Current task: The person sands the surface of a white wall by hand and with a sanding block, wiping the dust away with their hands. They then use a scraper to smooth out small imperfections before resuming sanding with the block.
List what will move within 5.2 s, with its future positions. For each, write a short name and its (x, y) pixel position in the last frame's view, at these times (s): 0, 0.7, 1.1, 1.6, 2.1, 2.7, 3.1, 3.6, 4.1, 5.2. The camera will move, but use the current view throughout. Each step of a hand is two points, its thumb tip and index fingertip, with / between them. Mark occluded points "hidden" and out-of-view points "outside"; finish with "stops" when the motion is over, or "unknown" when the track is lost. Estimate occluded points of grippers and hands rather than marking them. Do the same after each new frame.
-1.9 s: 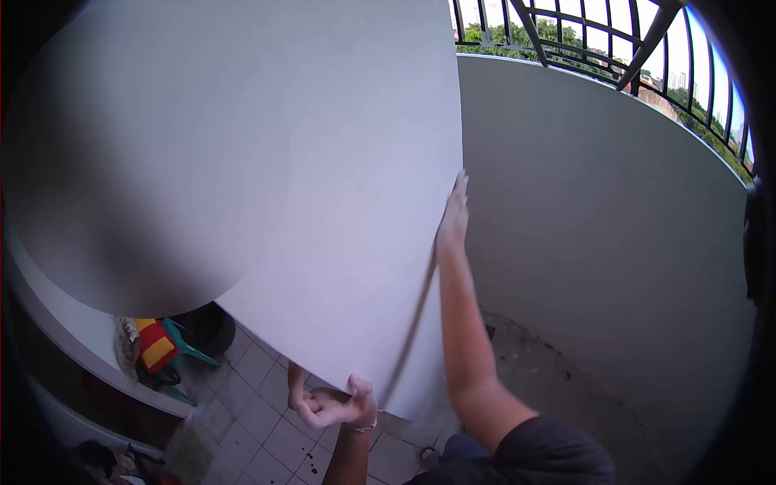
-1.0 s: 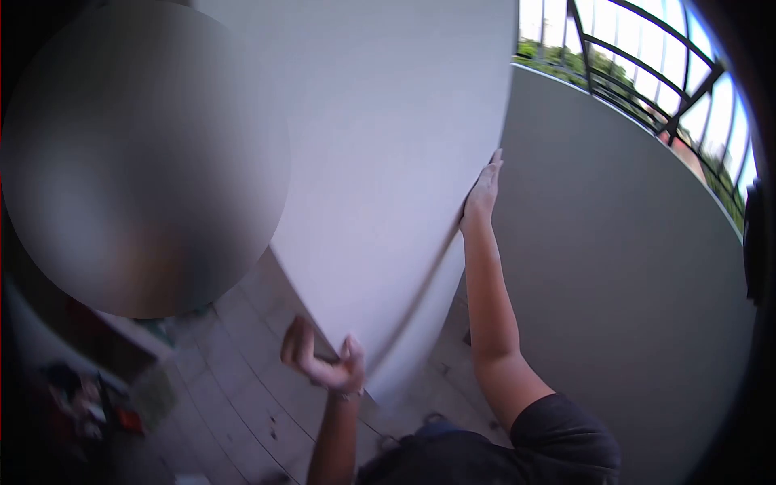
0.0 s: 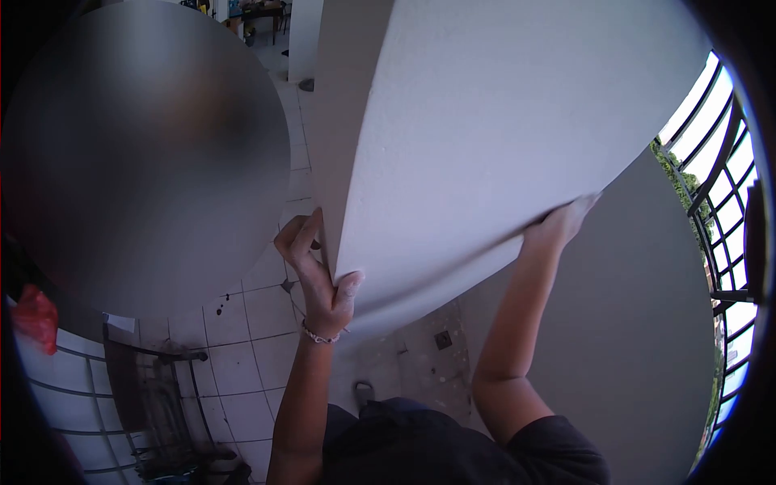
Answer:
folded brown sandpaper pad: (567, 209) (420, 271) (385, 298) (422, 226) (368, 325) (413, 367) (394, 402) (382, 384) (369, 373) (471, 278)
left hand: (365, 277)/(312, 214) (277, 301)/(286, 286) (284, 276)/(296, 265) (238, 289)/(244, 280) (285, 309)/(286, 281) (396, 300)/(433, 294) (382, 377)/(384, 377) (377, 361)/(381, 362) (362, 367)/(368, 365) (293, 329)/(302, 335)
right hand: (596, 187)/(588, 178) (355, 281)/(370, 262) (314, 302)/(311, 293) (277, 171)/(414, 46) (335, 333)/(342, 309) (409, 367)/(406, 364) (424, 405)/(409, 393) (404, 397)/(397, 373) (339, 386)/(368, 371) (481, 274)/(462, 277)

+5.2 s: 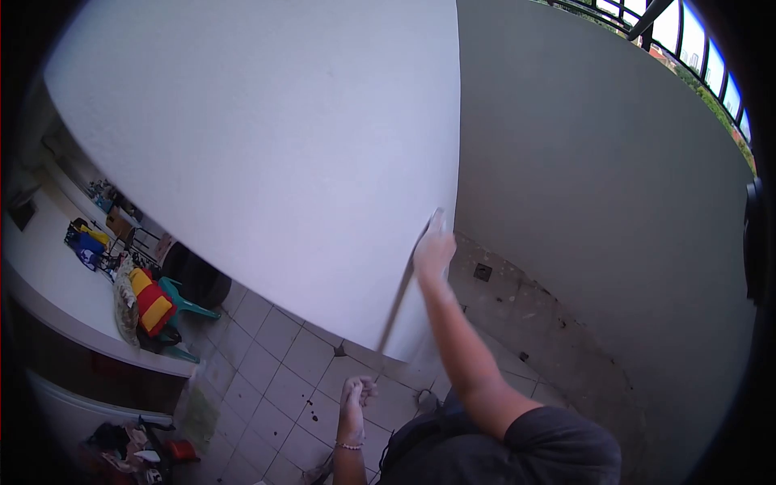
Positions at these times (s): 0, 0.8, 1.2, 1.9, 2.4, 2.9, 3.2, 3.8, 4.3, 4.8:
folded brown sandpaper pad: (436, 223) hidden hidden hidden (451, 107) (403, 159) (421, 210) (415, 259) (424, 273) (429, 289)
left hand: (357, 382)/(368, 380) (362, 399)/(370, 397) (386, 421)/(386, 420) (381, 428)/(384, 428) (311, 356)/(288, 342) unknown
right hand: (439, 214)/(431, 228) (499, 360)/(501, 360) (486, 370)/(487, 373) (462, 347)/(462, 337) (442, 115)/(455, 83) (387, 182)/(381, 104) (409, 220)/(392, 169) (408, 271)/(394, 231) (429, 292)/(411, 278) (553, 365)/(552, 365)

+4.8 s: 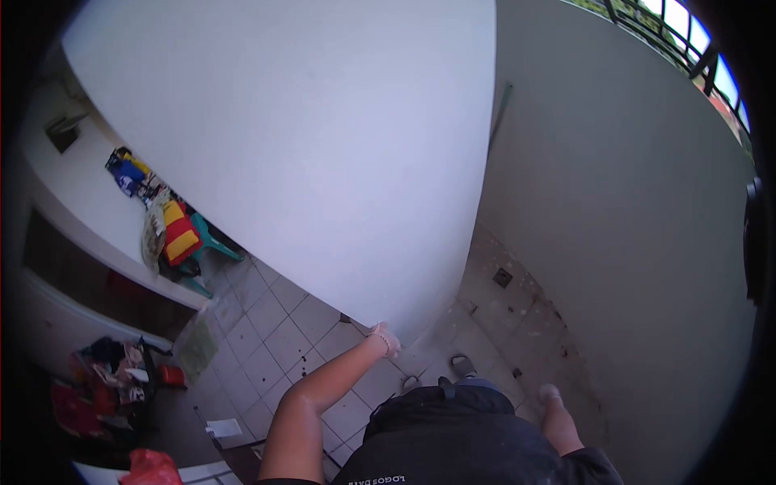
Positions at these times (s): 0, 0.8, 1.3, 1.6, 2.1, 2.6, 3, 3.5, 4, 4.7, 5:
folded brown sandpaper pad: (425, 277) (428, 298) (400, 283) (415, 282) (414, 298) (403, 300) (401, 301) (402, 300) (387, 291) (413, 317) (400, 302)
left hand: (392, 348)/(398, 337) (342, 296)/(359, 260) (341, 300)/(340, 267) (344, 304)/(342, 283) (341, 305)/(341, 292) (359, 340)/(368, 326) (352, 314)/(388, 282) (353, 312)/(391, 276) (351, 320)/(387, 280) (355, 317)/(388, 288) (357, 320)/(385, 291)
right hand: (535, 390)/(534, 389) (443, 289)/(436, 285) (385, 284)/(407, 280) (410, 277)/(419, 283) (411, 300)/(424, 289) (409, 308)/(426, 297) (384, 303)/(408, 289) (389, 305)/(407, 291) (377, 308)/(391, 289) (408, 316)/(415, 304) (383, 311)/(397, 294)

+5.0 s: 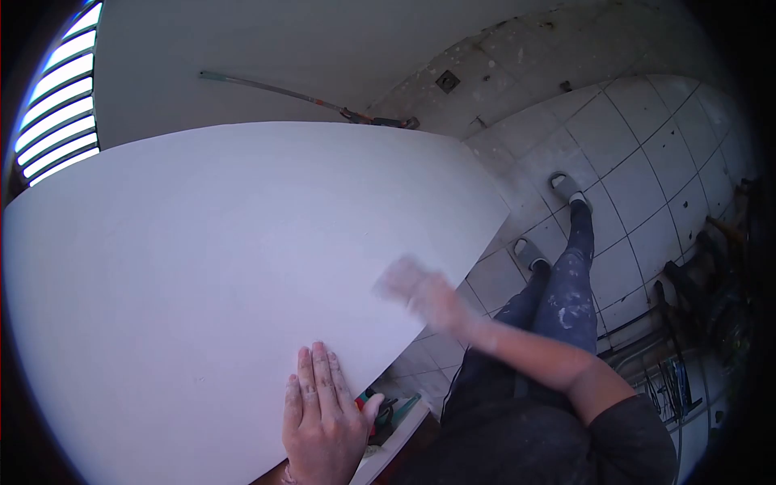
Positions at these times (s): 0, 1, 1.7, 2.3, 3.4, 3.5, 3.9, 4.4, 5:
folded brown sandpaper pad: (398, 281) (350, 260) (410, 310) (407, 284) (416, 298) (393, 248) (427, 289) (423, 300) (386, 286)
left hand: (368, 401)/(328, 356) (349, 394)/(320, 358) (391, 418)/(354, 381) (404, 415)/(362, 378) (401, 399)/(361, 373) (393, 396)/(360, 372) (390, 400)/(362, 376) (386, 394)/(362, 376) (381, 382)/(348, 357)
right hand: (406, 310)/(383, 285) (357, 297)/(338, 261) (405, 337)/(388, 295) (397, 310)/(384, 271) (409, 317)/(395, 280) (384, 272)/(373, 236) (418, 317)/(408, 278) (414, 320)/(397, 282) (376, 309)/(360, 272)

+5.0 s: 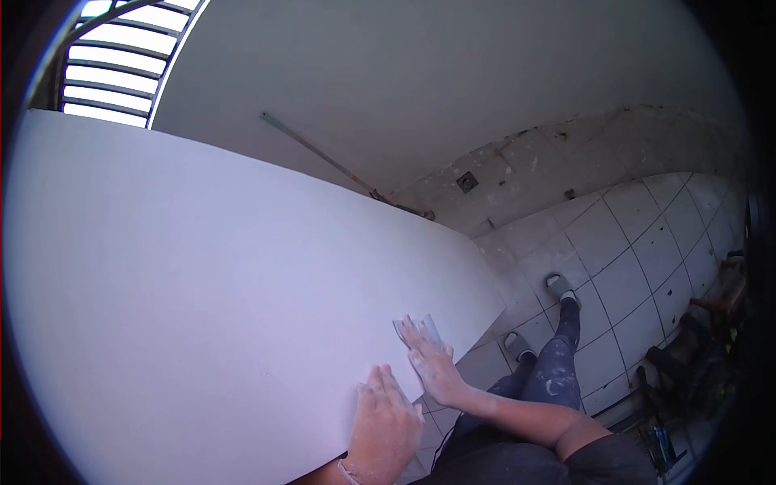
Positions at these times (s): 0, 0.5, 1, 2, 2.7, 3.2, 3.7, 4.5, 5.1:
folded brown sandpaper pad: (418, 333) (412, 335) (404, 344) (350, 230) (377, 302) (353, 239) (388, 267) (254, 245) (323, 278)
left hand: (411, 403)/(387, 380) (376, 402)/(333, 349) (338, 408)/(280, 354) (357, 414)/(297, 363) (375, 408)/(329, 357) (370, 401)/(336, 356) (395, 414)/(361, 372) (398, 424)/(364, 382) (441, 461)/(410, 463)
right hand: (407, 350)/(398, 320) (401, 347)/(389, 318) (397, 358)/(385, 328) (333, 243)/(327, 218) (371, 330)/(353, 300) (328, 247)/(331, 218) (385, 271)/(384, 252) (263, 279)/(246, 244) (332, 299)/(307, 270)

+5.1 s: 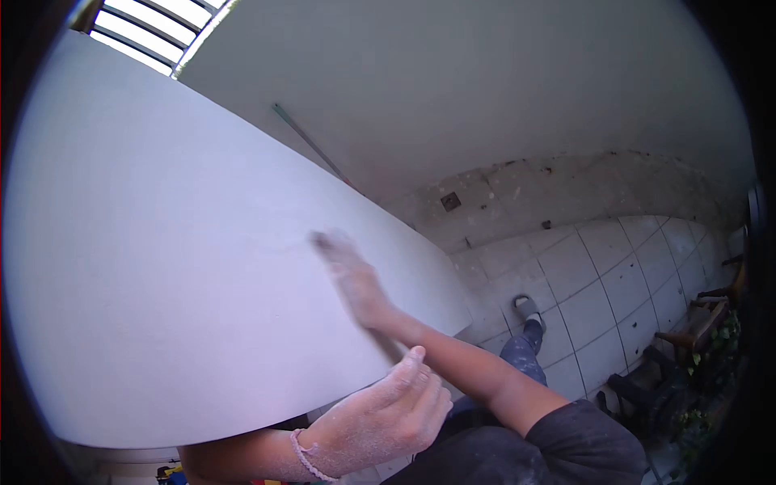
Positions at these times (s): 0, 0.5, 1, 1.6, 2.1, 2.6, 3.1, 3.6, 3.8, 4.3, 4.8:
folded brown sandpaper pad: (331, 249) (256, 254) (258, 274) (337, 295) (302, 205) (290, 147) (276, 144) (350, 192) (268, 148) (345, 184) (315, 162)
left hand: (430, 400)/(404, 399) (365, 433)/(336, 434) (348, 433)/(331, 431) (360, 387)/(351, 392) (351, 382)/(346, 381) (359, 386)/(340, 370) (368, 405)/(350, 401) (356, 388)/(336, 378) (336, 346)/(290, 310) unknown
right hand: (337, 267)/(318, 240) (267, 280)/(242, 246) (270, 309)/(246, 274) (327, 288)/(317, 259) (301, 224)/(302, 195) (282, 151)/(278, 132) (265, 155)/(259, 136) (337, 188)/(336, 174) (240, 155)/(230, 133) (337, 187)/(333, 169) (313, 169)/(313, 148)

